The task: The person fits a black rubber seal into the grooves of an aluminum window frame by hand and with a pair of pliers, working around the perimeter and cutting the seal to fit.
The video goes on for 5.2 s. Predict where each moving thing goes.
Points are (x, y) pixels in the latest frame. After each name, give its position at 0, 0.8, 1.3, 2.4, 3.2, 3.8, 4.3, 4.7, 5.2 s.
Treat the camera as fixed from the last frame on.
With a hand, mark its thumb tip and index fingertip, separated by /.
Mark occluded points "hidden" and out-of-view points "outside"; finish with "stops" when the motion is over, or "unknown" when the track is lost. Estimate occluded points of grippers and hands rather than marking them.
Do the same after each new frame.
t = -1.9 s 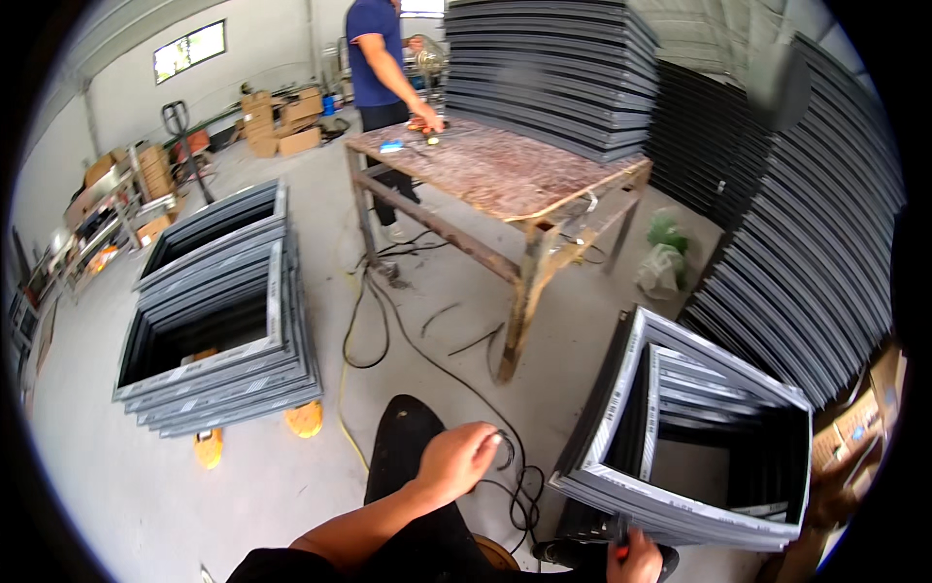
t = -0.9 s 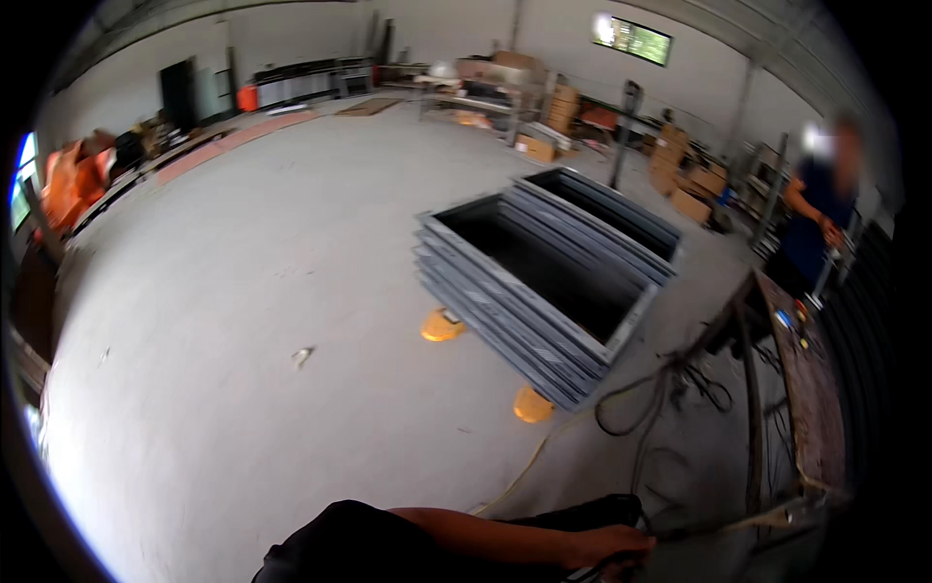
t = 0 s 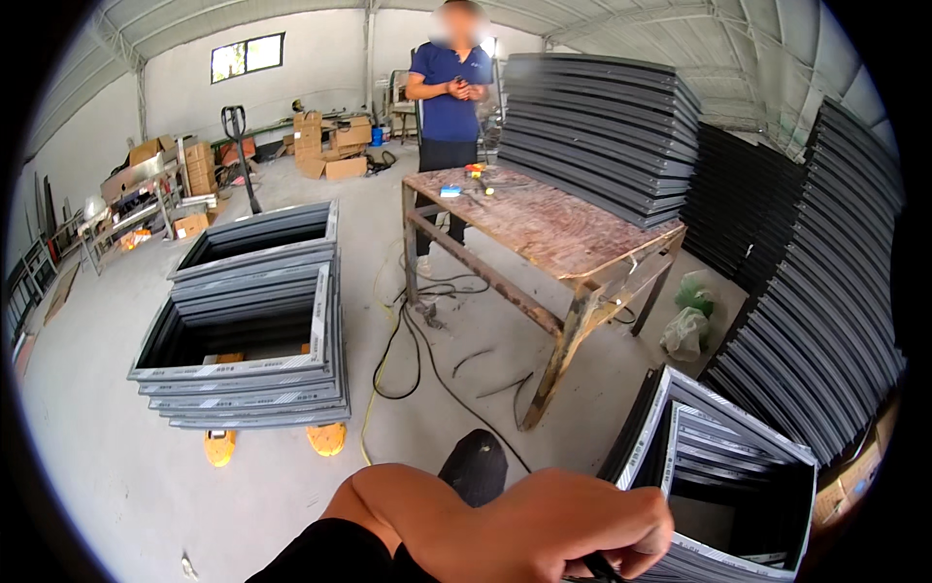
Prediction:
black rubber seal strip: (600, 566) (567, 552) (530, 516) (541, 493) (535, 543) (533, 553) (516, 522) (513, 529) (542, 525)
gray aluminum window frame: (717, 481) (717, 481) (717, 481) (717, 481) (761, 444) (736, 476) (713, 488) (710, 484) (699, 488)
left hand: outside/(616, 568) outside/(604, 542) (548, 479)/(551, 489) (561, 464)/(559, 470) (586, 478)/(580, 486) (565, 504)/(559, 512) (533, 492)/(536, 500) (523, 504)/(529, 513) (540, 507)/(546, 510)
right hand: outside outside outside (695, 533)/(706, 527) (682, 534)/(680, 547) (675, 548)/(675, 559) (677, 540)/(676, 551) (672, 529)/(672, 540) (545, 557)/(563, 539)

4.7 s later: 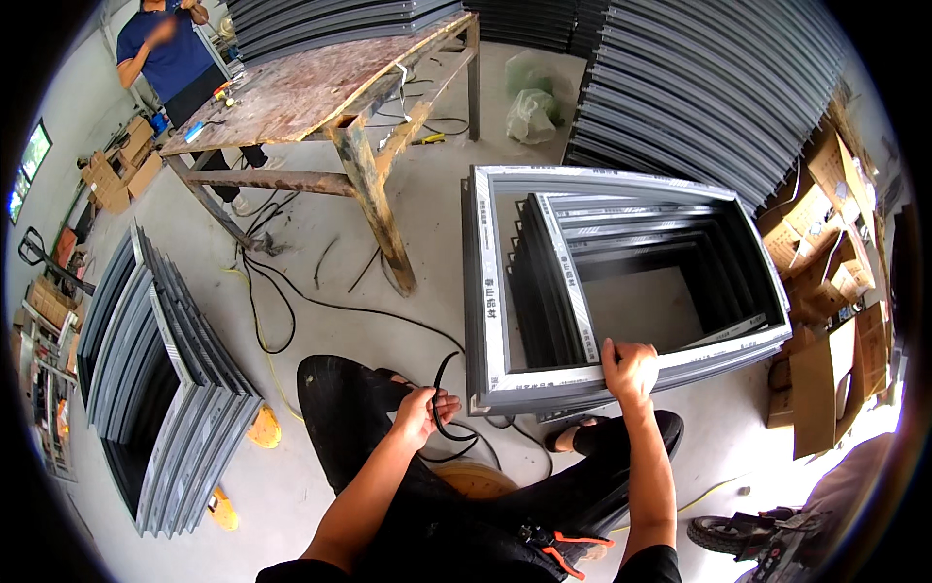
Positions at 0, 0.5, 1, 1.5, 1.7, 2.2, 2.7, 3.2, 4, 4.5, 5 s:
black rubber seal strip: (440, 420) (445, 420) (467, 423) stops
left hand: (431, 389)/(443, 394) (429, 402)/(438, 400) (461, 403)/(456, 397) (468, 402)/(463, 393) (469, 404)/(466, 400) (471, 404)/(467, 406) (467, 392)/(473, 399) (467, 364)/(476, 373) (465, 343)/(468, 355) (464, 319)/(470, 327) (467, 308)/(472, 321)
right hand: (611, 345)/(618, 357) (475, 450)/(482, 420) (480, 444)/(490, 437) (487, 444)/(496, 439) (482, 444)/(491, 441) stops

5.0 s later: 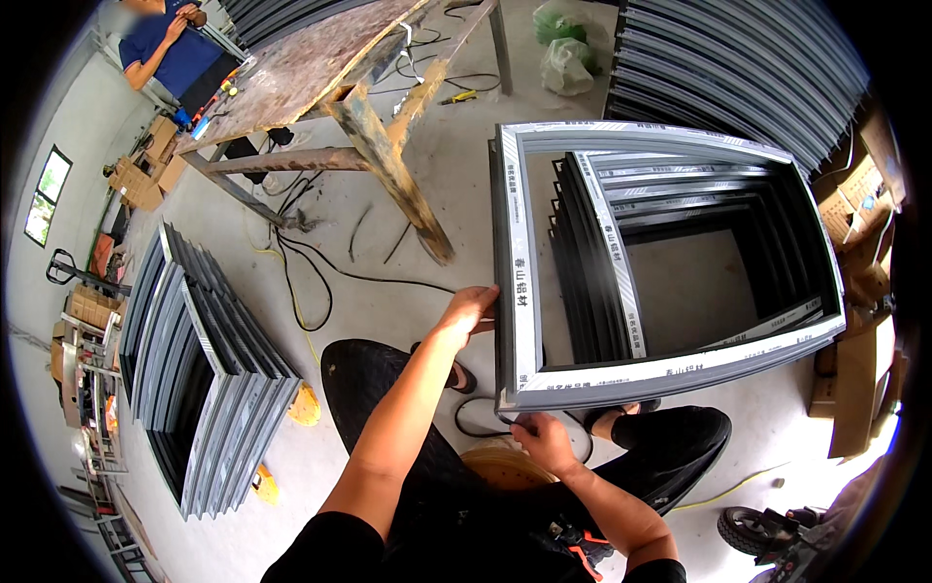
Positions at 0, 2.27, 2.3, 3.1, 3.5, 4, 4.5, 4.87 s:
black rubber seal strip: (502, 417) (516, 395) (513, 396) (520, 398) stops
left hand: (497, 286)/(505, 298) (510, 355)/(502, 357) (511, 355)/(503, 356) (508, 382)/(512, 392) (516, 385)/(518, 393) (526, 389)/(532, 394) stops
right hand: (513, 429)/(519, 425) (537, 415)/(535, 409) (538, 414)/(535, 409) (539, 414)/(536, 407) (537, 412)/(535, 406) (542, 412)/(540, 408) (538, 415)/(533, 400) (539, 420)/(532, 399)

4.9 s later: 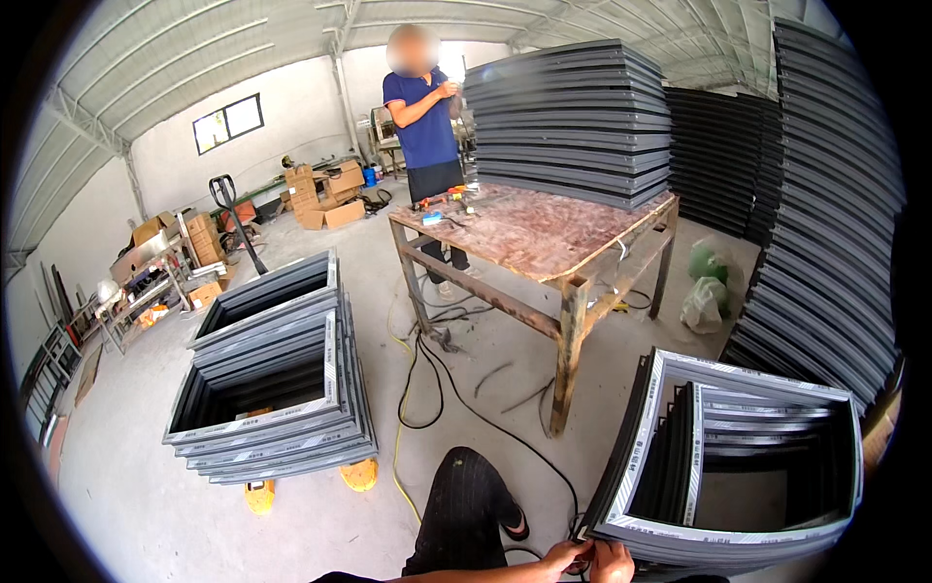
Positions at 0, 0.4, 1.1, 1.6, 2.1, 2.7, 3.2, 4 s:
black rubber seal strip: (588, 541) (582, 545) (624, 508) (638, 473) (625, 486) (643, 503) (662, 518) (653, 514)
gray aluminum window frame: (734, 458) (729, 456) (734, 442) (709, 421) (709, 431) (718, 438) (713, 451) (716, 441)
left hand: (588, 542)/(590, 550) (586, 546)/(589, 552) (568, 460)/(569, 468) (572, 421)/(571, 425) (574, 422)/(569, 429) (589, 438)/(586, 444) (602, 454)/(598, 457) (624, 474)/(619, 482)
right hand: (594, 560)/(599, 541) (722, 564)/(726, 556) (716, 505)/(720, 516) (700, 505)/(711, 498) unknown

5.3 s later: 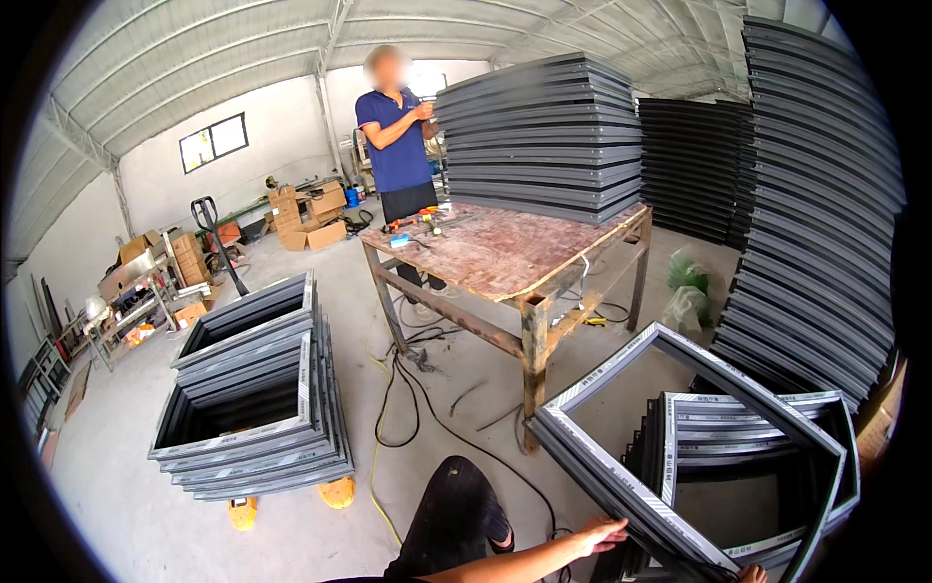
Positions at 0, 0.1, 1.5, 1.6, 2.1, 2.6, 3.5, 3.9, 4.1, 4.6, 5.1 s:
black rubber seal strip: (641, 539) (619, 533) (633, 539) (632, 539) (637, 535) (639, 543) (644, 491) (642, 491) (634, 482) stops
gray aluminum window frame: (692, 455) (669, 450) (683, 451) (682, 451) (694, 459) (689, 464) (720, 451) (720, 454) (713, 451) (719, 451) (711, 448)
left hand: (619, 518)/(617, 525) (610, 520)/(608, 526) (642, 540)/(635, 548) (642, 539)/(635, 547) (627, 527)/(624, 537) (621, 524)/(619, 535) (641, 482)/(635, 493) (640, 424)/(625, 412) unknown
right hand: (743, 563)/(744, 571) (737, 561)/(738, 568) (733, 564)/(743, 563) (733, 563)/(743, 563) (735, 568)/(743, 565) (733, 569)/(739, 566) (711, 569)/(726, 557) (709, 565)/(727, 555) (714, 564)/(726, 557) (710, 564)/(725, 553) (707, 568)/(728, 551)

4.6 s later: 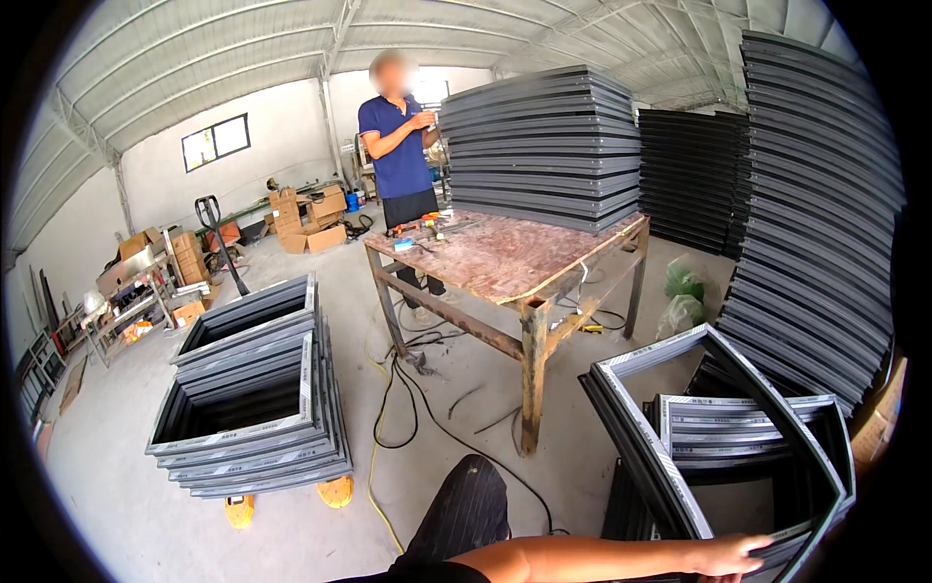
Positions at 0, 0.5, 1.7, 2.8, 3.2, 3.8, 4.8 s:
black rubber seal strip: (641, 478) (641, 475) (641, 478) (609, 440) (652, 483) (650, 497) (651, 517)
right hand: (711, 562)/(726, 552) (709, 566)/(729, 550) (709, 565)/(727, 552) (712, 560)/(734, 544) (711, 565)/(728, 557) (709, 564)/(728, 555) outside

